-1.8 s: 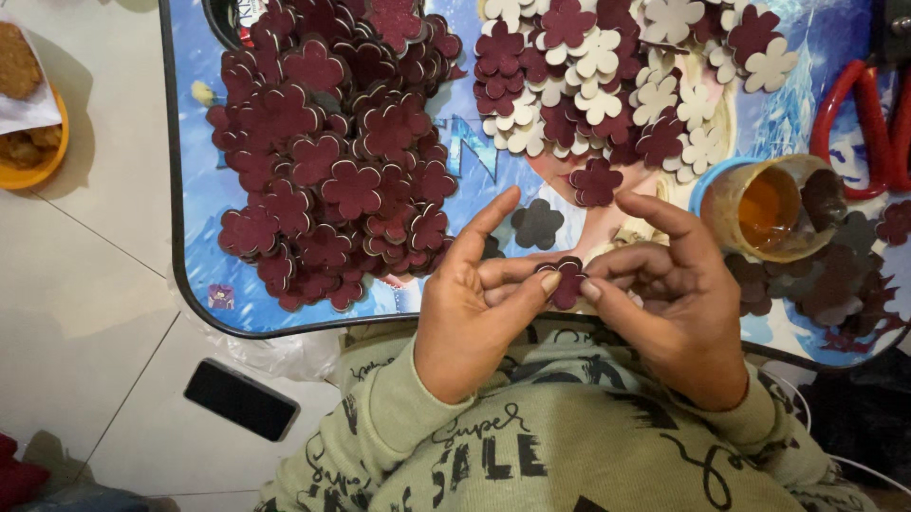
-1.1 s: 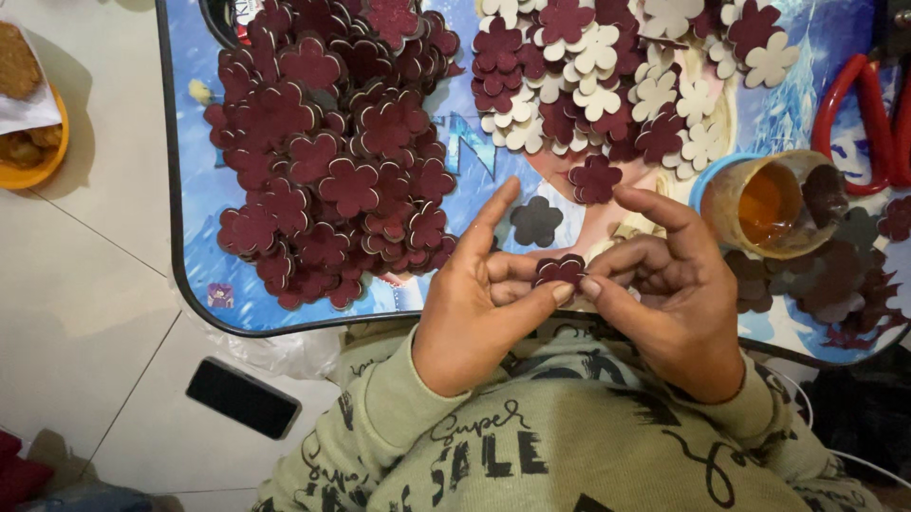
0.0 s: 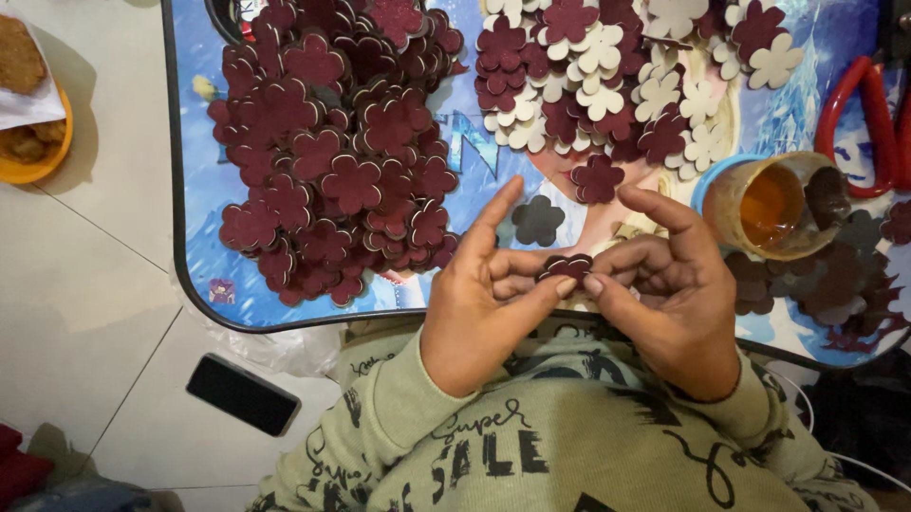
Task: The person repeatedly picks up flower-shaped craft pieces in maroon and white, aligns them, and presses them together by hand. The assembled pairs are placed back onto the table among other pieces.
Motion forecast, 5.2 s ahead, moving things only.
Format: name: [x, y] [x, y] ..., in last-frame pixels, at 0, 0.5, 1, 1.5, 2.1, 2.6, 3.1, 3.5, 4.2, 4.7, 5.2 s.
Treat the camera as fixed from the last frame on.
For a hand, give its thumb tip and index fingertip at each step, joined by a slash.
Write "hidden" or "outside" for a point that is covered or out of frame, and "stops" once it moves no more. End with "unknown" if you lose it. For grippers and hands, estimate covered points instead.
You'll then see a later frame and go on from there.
layered maroon flower: [568, 270] [577, 274] [576, 279] [577, 277] [413, 199] [367, 164] [310, 120] stops
maroon flower cutout with white back: [596, 178] [596, 178] [596, 178] [596, 178] [596, 178] [596, 178] [601, 183] [590, 212] [578, 211] [592, 268] [600, 265]
left hand: [557, 286]/[508, 184] [568, 294]/[508, 179] [559, 280]/[499, 178] [561, 278]/[514, 186] [401, 226]/[292, 146] [301, 94]/[180, 19] [590, 220]/[599, 173] [602, 226]/[602, 178] [589, 225]/[583, 205] [575, 260]/[572, 199] [573, 265]/[527, 156]
right hand: [596, 282]/[631, 191] [603, 273]/[638, 188] [601, 279]/[640, 183] [581, 304]/[631, 189] [641, 298]/[711, 187] [641, 301]/[707, 182] [708, 276]/[788, 235] [693, 249]/[753, 211] [711, 289]/[760, 262] [656, 309]/[643, 288] [656, 301]/[642, 282]

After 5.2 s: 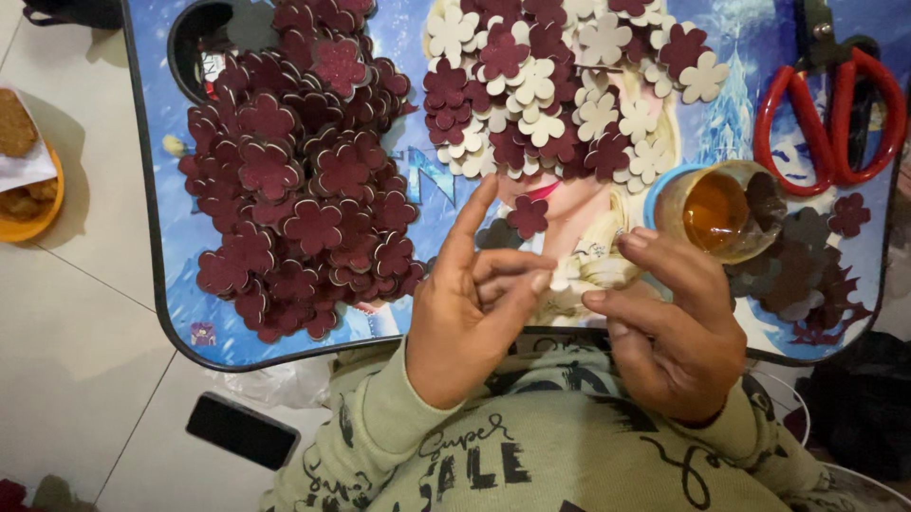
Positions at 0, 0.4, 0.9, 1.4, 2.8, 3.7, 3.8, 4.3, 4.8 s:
maroon flower cutout with white back: [565, 277] [564, 276] [566, 282] [565, 277] [591, 282] [549, 300] [543, 305] [537, 319] [537, 308]
dark flower cutout: [500, 236] [500, 236] [500, 236] [500, 236] [511, 275] [525, 296] [527, 300] [531, 317] [531, 308]
left hand: [536, 280]/[485, 180] [538, 292]/[486, 183] [535, 299]/[486, 186] [534, 292]/[479, 186] [521, 337]/[514, 289] [500, 300]/[500, 232] [503, 308]/[499, 235] [503, 318]/[491, 233] [499, 314]/[483, 228]
right hand: [620, 308]/[601, 292] [606, 304]/[580, 283] [593, 299]/[575, 277] [591, 294]/[572, 280] [609, 290]/[658, 232] [576, 303]/[602, 220] [568, 310]/[584, 222] [554, 321]/[552, 228] [556, 309]/[574, 213]

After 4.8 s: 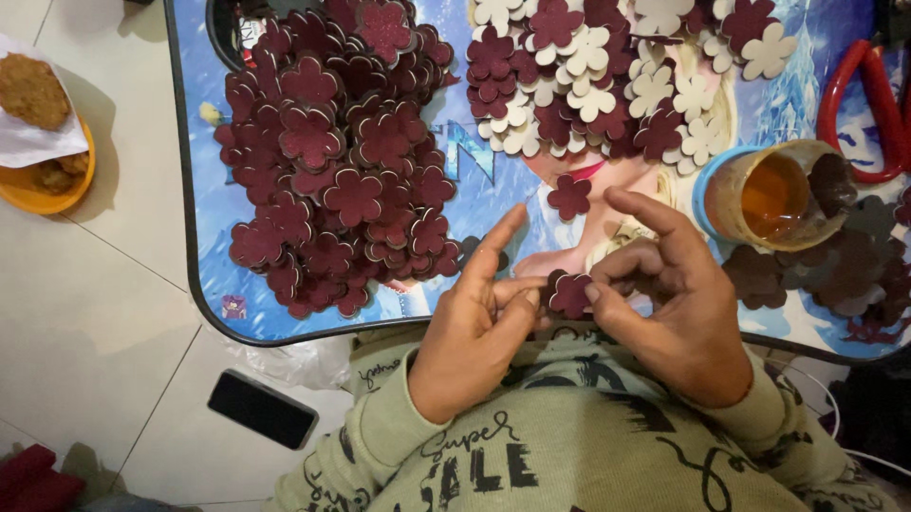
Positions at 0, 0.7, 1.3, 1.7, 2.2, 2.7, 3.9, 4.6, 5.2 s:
maroon flower cutout with white back: [571, 294] [562, 287] [556, 285] [557, 288] [561, 291] [566, 297] [584, 269] [589, 276] [586, 278]
dark flower cutout: [567, 293] [561, 287] [556, 285] [557, 288] [561, 290] [566, 297] [584, 269] [589, 276] [586, 278]
left hand: [532, 298]/[517, 210] [531, 292]/[508, 206] [542, 292]/[493, 206] [539, 292]/[493, 207] [546, 298]/[503, 205] [551, 294]/[503, 203] [560, 291]/[465, 185] [565, 295]/[477, 184] [568, 307]/[478, 180]
right hand: [593, 294]/[617, 195] [584, 289]/[618, 189] [588, 293]/[621, 190] [584, 302]/[616, 197] [586, 299]/[617, 198] [587, 301]/[617, 198] [601, 279]/[649, 176] [594, 279]/[646, 174] [595, 274]/[650, 173]

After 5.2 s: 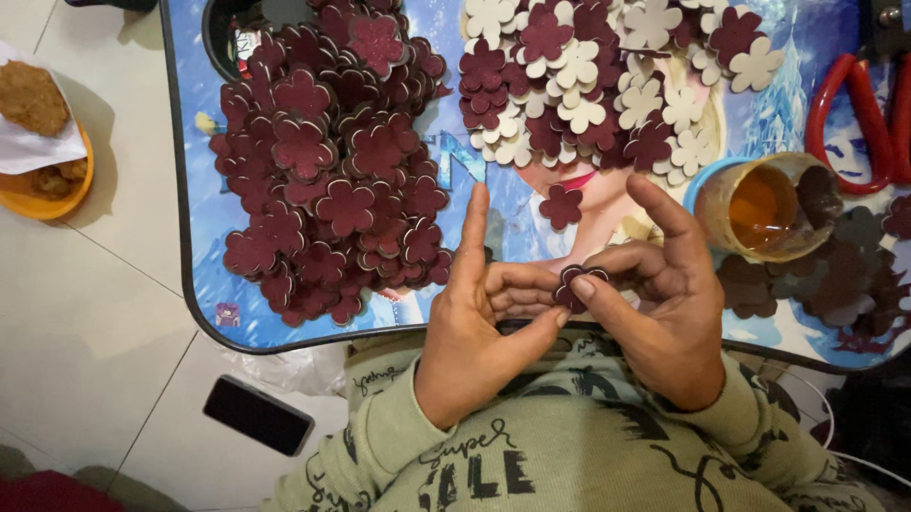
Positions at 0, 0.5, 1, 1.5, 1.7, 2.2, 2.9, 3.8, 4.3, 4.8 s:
left hand: [560, 316]/[471, 190] [547, 299]/[463, 191] [548, 297]/[469, 190] [554, 293]/[475, 190] [552, 290]/[477, 189] [551, 292]/[480, 191] [557, 295]/[499, 192] [575, 314]/[563, 232] [573, 307]/[562, 233] [566, 299]/[553, 227]
right hand: [587, 283]/[640, 184] [605, 280]/[657, 177] [611, 284]/[661, 180] [608, 284]/[660, 182] [604, 286]/[656, 182] [586, 294]/[642, 183] [614, 273]/[665, 173] [602, 285]/[668, 175] [597, 289]/[661, 178] [596, 291]/[662, 180]

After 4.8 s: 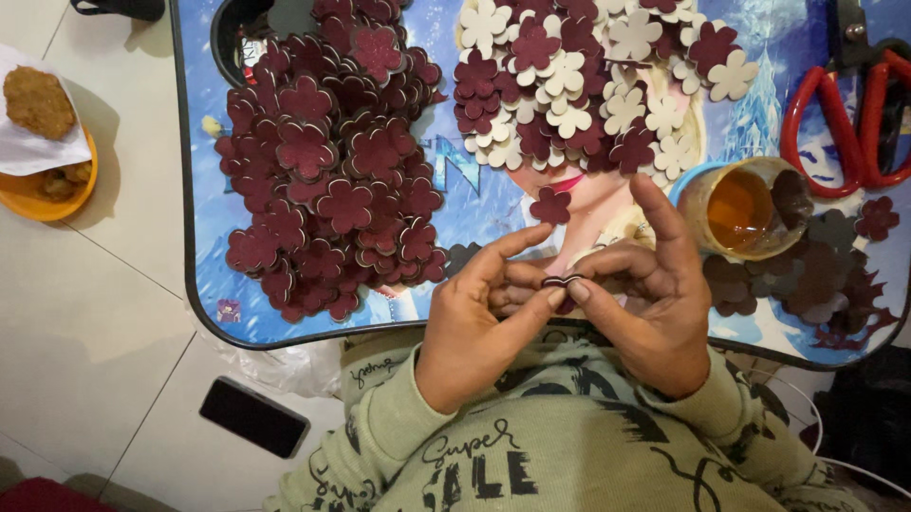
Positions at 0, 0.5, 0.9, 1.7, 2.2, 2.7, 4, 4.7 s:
maroon flower cutout with white back: [564, 290] [558, 283] [548, 285] [419, 216] [334, 170] stops
dark flower cutout: [564, 290] [558, 283] [546, 283] hidden hidden hidden hidden hidden
dark flower cutout: [461, 259] [461, 259] [461, 259] [461, 259] [461, 259] [461, 259] [472, 302] [528, 319]
pile of maroon and white flower cutouts: [567, 91] [567, 91] [567, 91] [567, 91] [574, 87] [580, 159] [555, 154] [555, 154]
left hand: [555, 297]/[543, 228] [548, 287]/[539, 228] [543, 303]/[542, 253] [411, 156]/[394, 112] [634, 53]/outside [603, 110]/[569, 2] [452, 334]/[467, 301] [514, 322]/[522, 299]
right hand: [584, 289]/[646, 183] [584, 290]/[645, 187] [606, 289]/[661, 182] [549, 341]/[615, 235] [598, 348]/[693, 254] [575, 323]/[639, 250] [527, 298]/[512, 239] [569, 333]/[602, 212]

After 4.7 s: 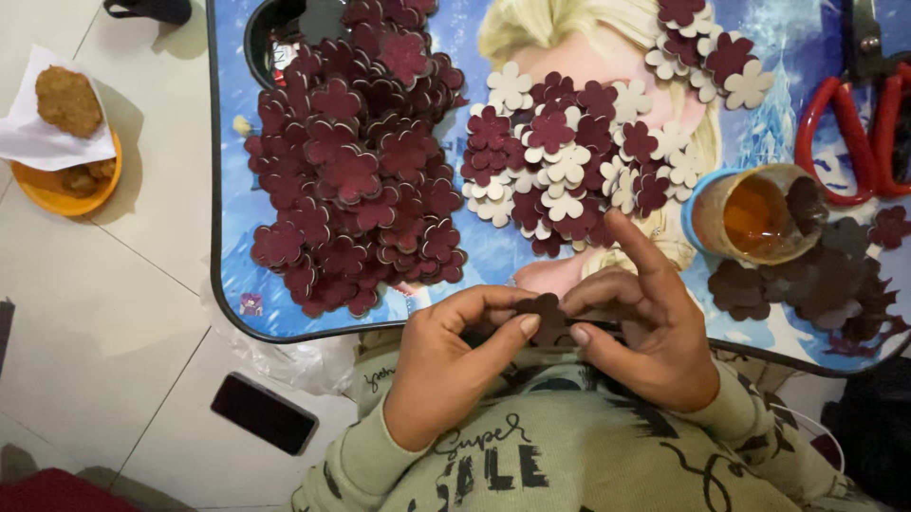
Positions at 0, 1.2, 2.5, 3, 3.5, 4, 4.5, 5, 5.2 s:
dark flower cutout: [544, 319] [543, 300] [508, 269] hidden hidden hidden hidden hidden hidden
white flower cutout: hidden hidden hidden hidden [576, 165] [597, 235] [615, 250] [611, 254] [612, 258]
left hand: [530, 321]/[538, 299] [531, 309]/[523, 280] [530, 320]/[509, 279] [550, 198]/[549, 165] [575, 183]/[574, 165] [572, 241]/[579, 223] [601, 272]/[604, 231] [589, 271]/[589, 205] [593, 273]/[565, 180]
right hand: [583, 334]/[618, 216] [593, 310]/[647, 198] [633, 323]/[706, 283] [615, 320]/[646, 266] [685, 259]/[742, 219] [696, 265]/[755, 224] [707, 280]/[757, 254] [686, 307]/[685, 282] [658, 298]/[637, 274]

